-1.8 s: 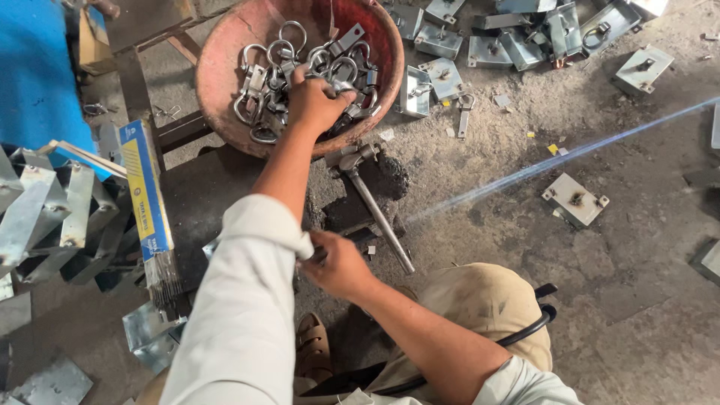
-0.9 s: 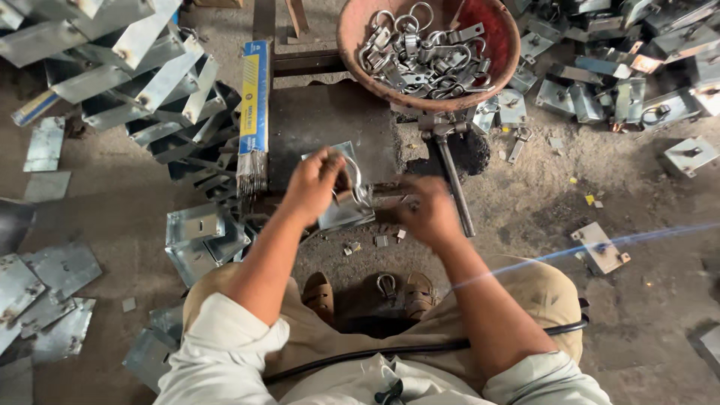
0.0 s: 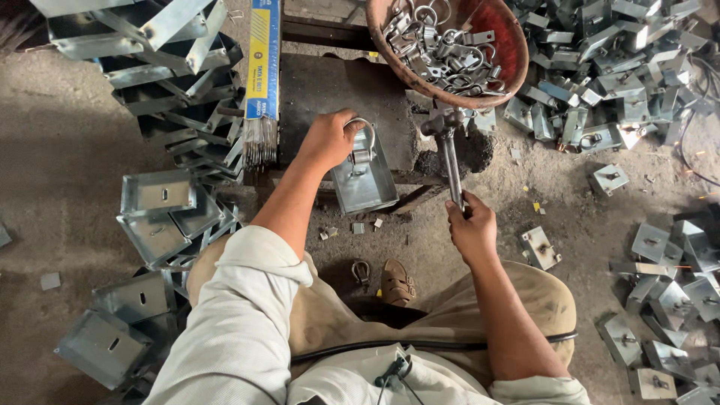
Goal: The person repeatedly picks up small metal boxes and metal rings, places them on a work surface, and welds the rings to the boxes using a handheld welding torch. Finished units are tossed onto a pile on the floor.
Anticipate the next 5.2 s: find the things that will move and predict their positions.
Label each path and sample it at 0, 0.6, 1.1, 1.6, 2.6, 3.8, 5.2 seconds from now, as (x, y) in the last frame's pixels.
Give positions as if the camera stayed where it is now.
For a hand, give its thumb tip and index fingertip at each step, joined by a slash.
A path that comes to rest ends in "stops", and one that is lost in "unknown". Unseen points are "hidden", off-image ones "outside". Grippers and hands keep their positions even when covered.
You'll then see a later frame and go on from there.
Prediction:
metal ring with flat tab: (360, 146) (358, 144) (358, 139) (355, 145) (355, 137) (357, 127) (345, 122)
shallow slotted metal box: (363, 173) (363, 174) (364, 168) (364, 167) (356, 144) (352, 125) (352, 125)
steel-handled hammer: (451, 163) (502, 175) (589, 196) (418, 189) (445, 172) (452, 175) (452, 175)
left hand: (361, 123)/(356, 121) (357, 122)/(351, 121) (356, 120)/(354, 116) (354, 128)/(350, 119) (343, 128)/(340, 122) (355, 122)/(349, 118) (338, 113)/(337, 110)
right hand: (448, 203)/(452, 191) (458, 243)/(460, 230) (559, 223)/(574, 199) (424, 229)/(428, 211) (458, 206)/(468, 189) (536, 287)/(530, 302) (396, 199)/(431, 174)

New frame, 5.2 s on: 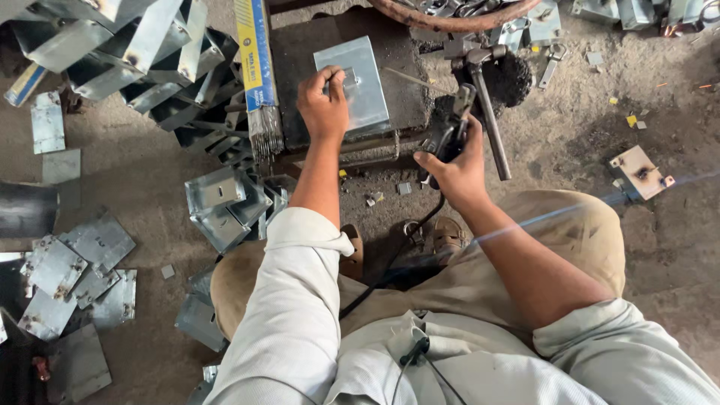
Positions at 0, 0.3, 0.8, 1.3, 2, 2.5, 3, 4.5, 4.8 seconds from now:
black welding electrode holder with cable: (450, 133) (439, 133) (437, 133) (433, 134) (433, 135) (433, 134) (430, 132) (525, 97) (513, 112)
left hand: (340, 73)/(337, 71) (343, 74)/(340, 72) (344, 71)/(340, 69) (344, 71)/(340, 69) (344, 69)/(340, 67) (344, 68)/(340, 65) (341, 68)/(336, 63) (342, 64)/(313, 47) (396, 122)/(332, 110)
right hand: (418, 156)/(456, 117) (409, 157)/(448, 111) (409, 157)/(444, 110) (408, 157)/(447, 108) (409, 159)/(445, 112) (407, 160)/(439, 112) (405, 157)/(443, 108) (497, 107)/(533, 73) (488, 118)/(514, 92)

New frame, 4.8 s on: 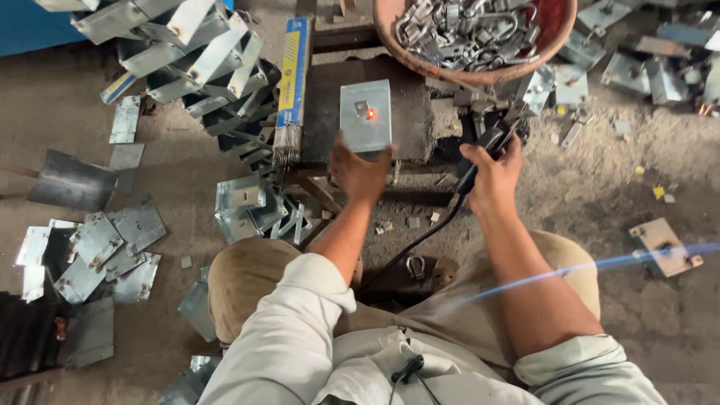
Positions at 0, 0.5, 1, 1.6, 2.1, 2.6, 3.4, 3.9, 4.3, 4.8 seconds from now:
metal ring with flat tab: (362, 109) (343, 132) (350, 146) (372, 125) stops
shallow slotted metal box: (366, 116) (353, 118) (354, 125) (375, 130) stops
black welding electrode holder with cable: (489, 146) (502, 160) (493, 157) (471, 151) (453, 149) (456, 152) (446, 152) (443, 151) (440, 152) (452, 143)
left hand: (390, 147)/(336, 132) (321, 139)/(332, 133) (318, 163)/(373, 154) (343, 169)/(333, 105) (339, 169)/(345, 110) (340, 170)/(334, 115) (344, 155)/(335, 118) (341, 162)/(335, 113) (338, 163)/(334, 114) (345, 159)/(334, 101)
right hand: (466, 149)/(492, 129) (482, 154)/(504, 141) (472, 154)/(495, 137) (451, 157)/(477, 137) (435, 163)/(459, 138) (436, 164)/(459, 141) (429, 165)/(444, 140) (422, 168)/(443, 142) (422, 170)/(442, 142) (435, 150)/(452, 130)

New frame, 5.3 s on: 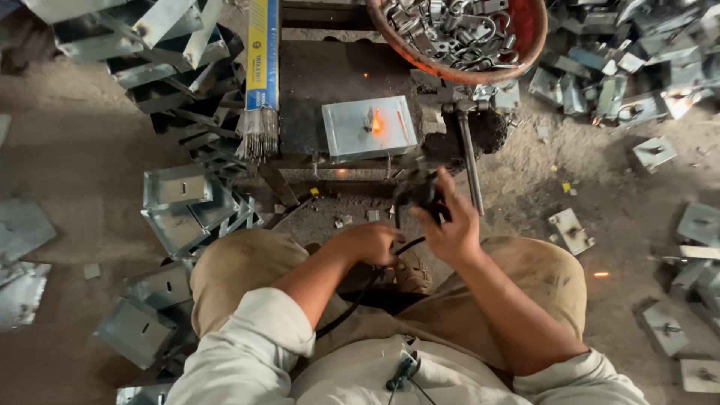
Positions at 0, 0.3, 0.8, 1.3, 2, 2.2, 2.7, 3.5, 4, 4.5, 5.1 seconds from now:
metal ring with flat tab: (370, 120) (370, 120) (370, 120) (370, 120) (370, 120) (370, 120) (370, 120) (341, 105) (359, 82) hidden hidden
shallow slotted metal box: (369, 127) (369, 127) (369, 127) (369, 127) (369, 127) (369, 127) (369, 127) (336, 115) (339, 97) (677, 204) hidden
black welding electrode holder with cable: (422, 194) (370, 210) (356, 193) (353, 190) (361, 188) (357, 186) (444, 140) (552, 292) (569, 279) stops
left hand: (398, 266)/(402, 237) (404, 271)/(411, 251) (418, 272)/(426, 251) (415, 272)/(425, 251) (419, 269)/(430, 248) (421, 269)/(430, 248) (413, 263)/(417, 235) (313, 155)/(302, 81) (355, 148)/(368, 85) (693, 220)/outside (352, 186)/(344, 167)
right hand: (417, 205)/(443, 166) (371, 223)/(375, 200) (356, 209)/(354, 183) (356, 206)/(355, 178) (360, 203)/(358, 175) (359, 201)/(357, 175) (438, 164)/(459, 132) (569, 294)/(547, 295) (574, 292)/(573, 293) (587, 305)/(592, 303) (578, 274)/(584, 268)

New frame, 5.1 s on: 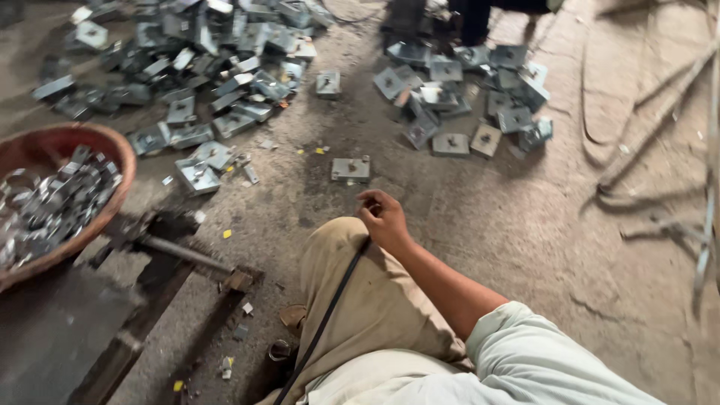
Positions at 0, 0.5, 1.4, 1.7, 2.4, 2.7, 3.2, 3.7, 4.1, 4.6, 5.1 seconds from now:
shallow slotted metal box: outside outside outside outside outside outside (93, 378) (115, 376) (136, 354) (124, 379) outside
metal ring with flat tab: hidden hidden hidden hidden hidden hidden (5, 242) (5, 242) (37, 239) (35, 256) outside
left hand: (171, 370)/(148, 368) outside outside outside outside outside outside/(123, 400) (72, 277)/(49, 277) (73, 231)/(52, 242) (24, 277)/(16, 281) outside
right hand: (360, 208)/(359, 199) (209, 280)/(201, 272) (196, 321)/(190, 318) (192, 321)/(186, 317) (181, 320)/(174, 314) (116, 352)/(105, 341) (155, 344)/(149, 332) (148, 362)/(143, 341) (162, 355)/(154, 336) (159, 347)/(153, 329) (154, 339)/(148, 323)

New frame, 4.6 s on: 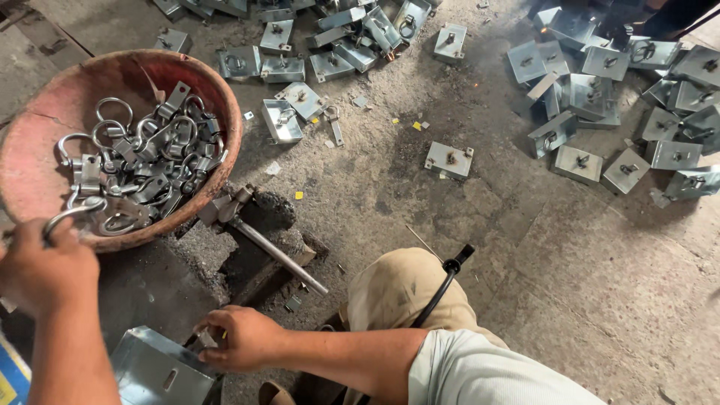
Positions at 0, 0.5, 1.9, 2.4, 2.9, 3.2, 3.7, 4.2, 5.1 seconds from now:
steel-handled hammer: (270, 246) (270, 246) (288, 359) (220, 350) (249, 299) (249, 277) (210, 269) (247, 232) (242, 248)
black welding electrode holder with cable: (461, 256) (461, 256) hidden hidden hidden hidden hidden hidden (449, 294)
shallow slotted metal box: (163, 373) outside outside (133, 398) (133, 369) outside outside (23, 390) (71, 332)
metal ring with flat tab: (81, 214) outside outside outside (88, 393) outside outside outside (67, 332)
left hand: (67, 235)/(59, 238) outside (53, 401)/(58, 398) (78, 389)/(73, 387) (71, 375)/(59, 373) outside outside (26, 397)/outside (66, 331)/(54, 337)
right hand: (205, 360)/(199, 332) (201, 348)/(195, 326) outside outside (236, 401)/(232, 376) (243, 375)/(243, 345) (228, 340)/(210, 309) (269, 281)/(260, 262) (444, 270)/(455, 277)

